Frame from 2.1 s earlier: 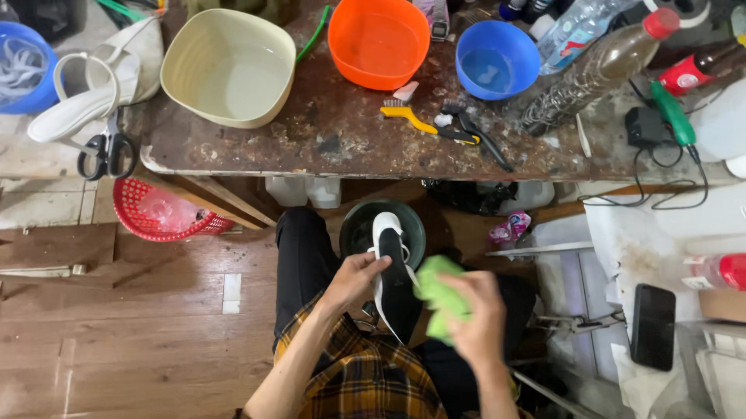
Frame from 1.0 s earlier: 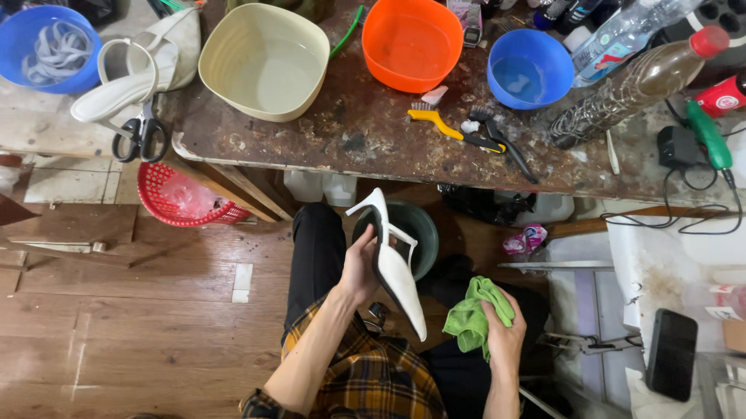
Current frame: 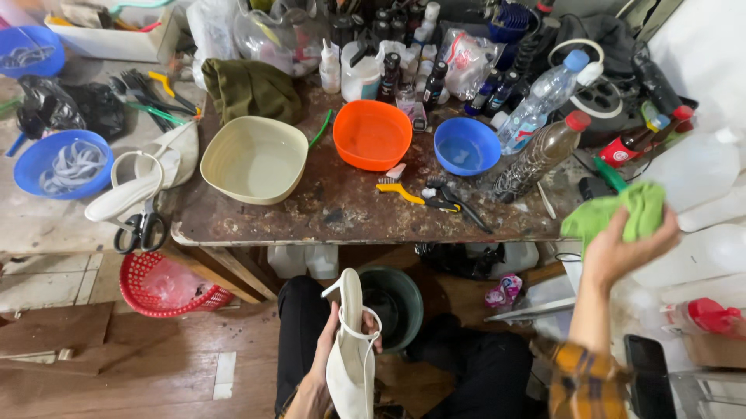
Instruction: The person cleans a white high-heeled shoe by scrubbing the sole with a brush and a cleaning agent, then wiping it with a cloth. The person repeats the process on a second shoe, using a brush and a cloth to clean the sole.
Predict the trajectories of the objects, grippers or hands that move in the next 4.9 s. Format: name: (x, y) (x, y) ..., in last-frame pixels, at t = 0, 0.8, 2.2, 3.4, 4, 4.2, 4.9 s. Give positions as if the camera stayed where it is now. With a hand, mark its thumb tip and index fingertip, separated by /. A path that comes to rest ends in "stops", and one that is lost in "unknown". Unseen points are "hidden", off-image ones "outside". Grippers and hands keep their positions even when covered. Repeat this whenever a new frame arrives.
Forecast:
white high-heeled shoe: (351, 349) (364, 320) (382, 316) (384, 314) (387, 305) (311, 274) (150, 181)
white high-heeled shoe: (149, 175) (149, 175) (149, 175) (145, 165) (30, 184) outside (60, 293)
bright green cloth: (615, 215) (563, 182) stops
left hand: (338, 301)/(371, 328) (329, 276)/(375, 290) (320, 295)/(372, 273) (116, 198)/(112, 178) (19, 262)/(22, 246) (5, 356)/(28, 343) (53, 398)/(85, 364)
right hand: (626, 216)/(664, 207) (442, 369)/(421, 347) (441, 354)/(419, 333) (437, 355)/(406, 334) (411, 340)/(385, 328) (348, 311)/(337, 286) (160, 220)/(173, 207)

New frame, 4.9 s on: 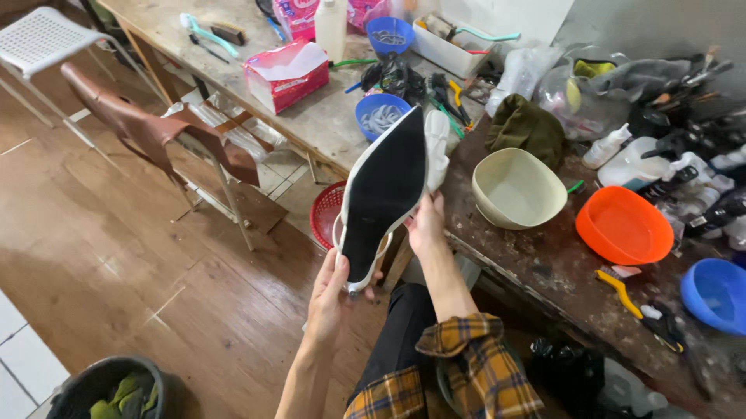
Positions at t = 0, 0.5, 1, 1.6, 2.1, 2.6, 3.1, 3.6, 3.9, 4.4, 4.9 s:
white high-heeled shoe: (380, 198) (368, 201) (403, 215) (584, 285) (649, 328) (577, 333) (578, 326) (586, 355) (596, 357) (603, 353) (611, 353)
black-handled wire brush: (683, 346) (683, 346) (683, 346) (683, 346) (683, 346) (689, 343) outside outside outside outside outside
left hand: (344, 258)/(361, 250) (335, 259)/(346, 256) (389, 282)/(384, 253) (533, 340)/(536, 335) (570, 370)/(566, 364) (517, 371)/(520, 366) (541, 390)/(532, 363) (537, 402)/(534, 382) (547, 405)/(541, 383) (550, 400)/(547, 381) (557, 399)/(553, 381)
right hand: (419, 186)/(425, 181) (406, 186)/(406, 179) (441, 268)/(441, 253) (546, 409)/(545, 383) outside/(542, 418) (689, 355)/(708, 346) outside outside outside outside outside

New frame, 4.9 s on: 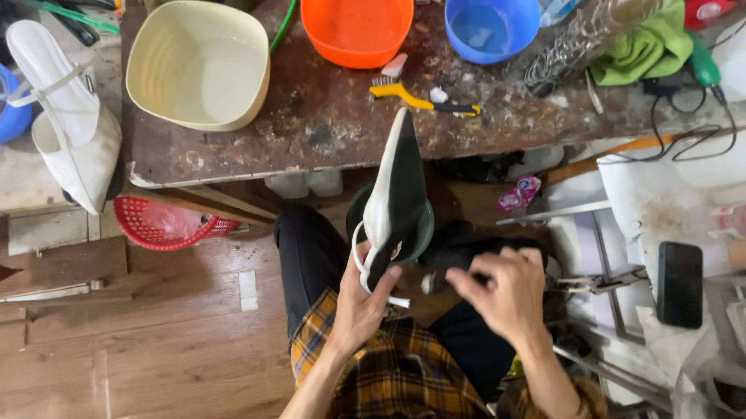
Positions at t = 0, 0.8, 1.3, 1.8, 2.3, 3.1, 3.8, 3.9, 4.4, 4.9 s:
white high-heeled shoe: (393, 205) (407, 230) (441, 316) (446, 312) (446, 311) (472, 315) (443, 288) (445, 285) (438, 271) (417, 259)
black-handled wire brush: (464, 279) (466, 285) (447, 293) (447, 280) (444, 299) (449, 263) (454, 290) (451, 294) (458, 286) (475, 285)
left hand: (396, 265)/(389, 246) (404, 280)/(401, 271) (419, 312)/(426, 312) (421, 320)/(432, 315) (423, 318)/(430, 316) (430, 323)/(445, 334) (430, 295)/(445, 303) (430, 294)/(440, 304) (423, 288)/(436, 294) (421, 278)/(423, 285)
right hand: (446, 273)/(473, 288) (452, 291)/(451, 280) (426, 304)/(409, 293) (428, 294)/(412, 283) (429, 312)/(411, 304) (428, 278)/(414, 277) (437, 302)/(431, 287) (426, 299)/(448, 295) (433, 284)/(438, 284) (429, 289)/(442, 297)

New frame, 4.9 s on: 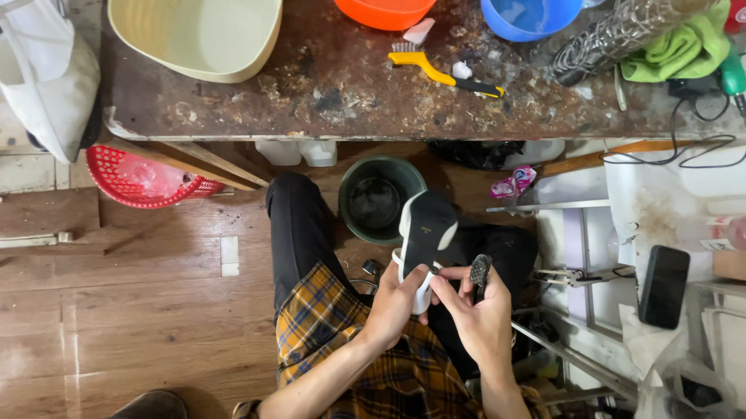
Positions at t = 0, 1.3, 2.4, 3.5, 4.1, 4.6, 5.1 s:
white high-heeled shoe: (423, 244) (428, 243) (426, 253) (384, 238) (375, 230) (357, 228) (363, 236)
black-handled wire brush: (480, 277) (494, 300) (585, 188) (539, 97) stops
small pinkish-white cleaning pad: (418, 30) (418, 30) (418, 30) (415, 31) (523, 4) outside outside
left hand: (426, 265)/(427, 271) (428, 279)/(424, 254) (397, 294)/(406, 270) (367, 276)/(373, 270) (356, 272)/(365, 257) (344, 265)/(355, 252) (341, 280)/(349, 274)
right hand: (435, 277)/(446, 286) (459, 306)/(464, 311) (560, 187)/(565, 172) (407, 30)/(425, 34) (538, 2)/(524, 13) outside outside

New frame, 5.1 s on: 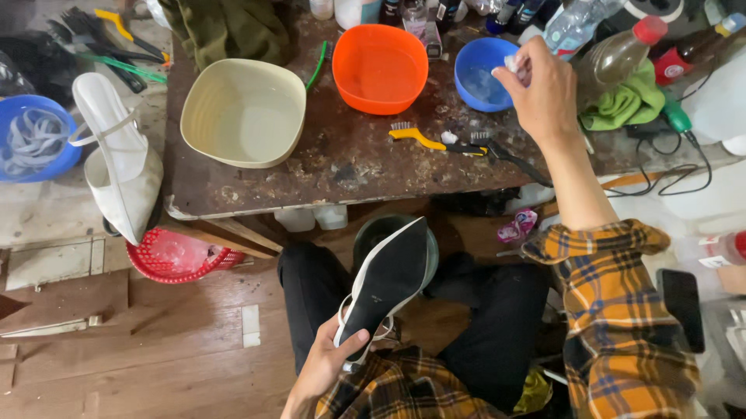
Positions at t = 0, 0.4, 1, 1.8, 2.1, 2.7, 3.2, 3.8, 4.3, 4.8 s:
white high-heeled shoe: (384, 285) (393, 293) (401, 289) (408, 293) (408, 284) (404, 287) (402, 286) (412, 292) stops
small pinkish-white cleaning pad: (513, 64) (502, 75) (422, 258) (424, 276) (417, 271) (424, 288) (426, 287) (428, 268) (421, 277) (426, 262)
left hand: (368, 328)/(374, 322) (375, 335)/(374, 338) (386, 321)/(389, 323) (398, 324)/(402, 311) (399, 318)/(404, 308) (392, 317)/(399, 304) (391, 317)/(398, 311) (403, 320)/(410, 312) stops
right hand: (493, 69)/(519, 67) (491, 82)/(499, 78) (427, 268)/(425, 255) (427, 283)/(422, 277) (423, 278)/(418, 271) (429, 292)/(428, 289) (430, 293)/(429, 287) (426, 285)/(424, 273) (423, 287)/(422, 275) (428, 269)/(429, 257)

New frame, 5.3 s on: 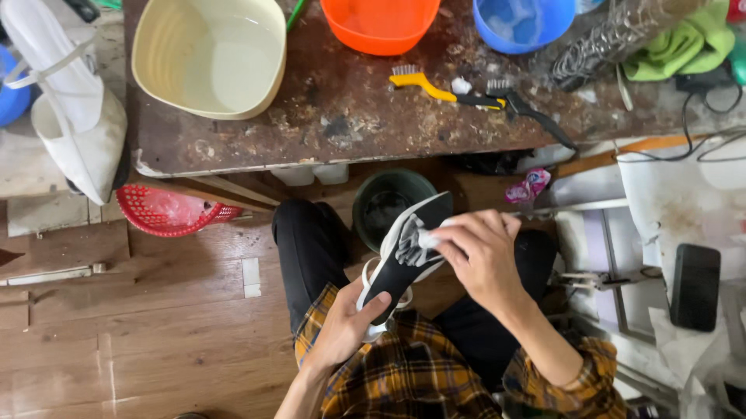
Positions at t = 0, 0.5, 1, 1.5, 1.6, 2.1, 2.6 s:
white high-heeled shoe: (401, 256) (403, 247) (399, 251) (400, 260) (400, 261) (402, 260) (412, 270)
small pinkish-white cleaning pad: (428, 239) (402, 262) (426, 243) (435, 247) (440, 249) (436, 259) (442, 240)
left hand: (388, 292)/(397, 289) (360, 265)/(404, 281) (370, 279)/(391, 265) (366, 279)/(384, 282) (363, 281)/(382, 288) (368, 281)/(388, 280) (376, 295)/(394, 288)
right hand: (433, 241)/(433, 237) (404, 272)/(401, 263) (436, 246)/(428, 245) (444, 249)/(440, 248) (448, 251)/(445, 248) (445, 260)/(443, 261) (450, 243)/(445, 236)

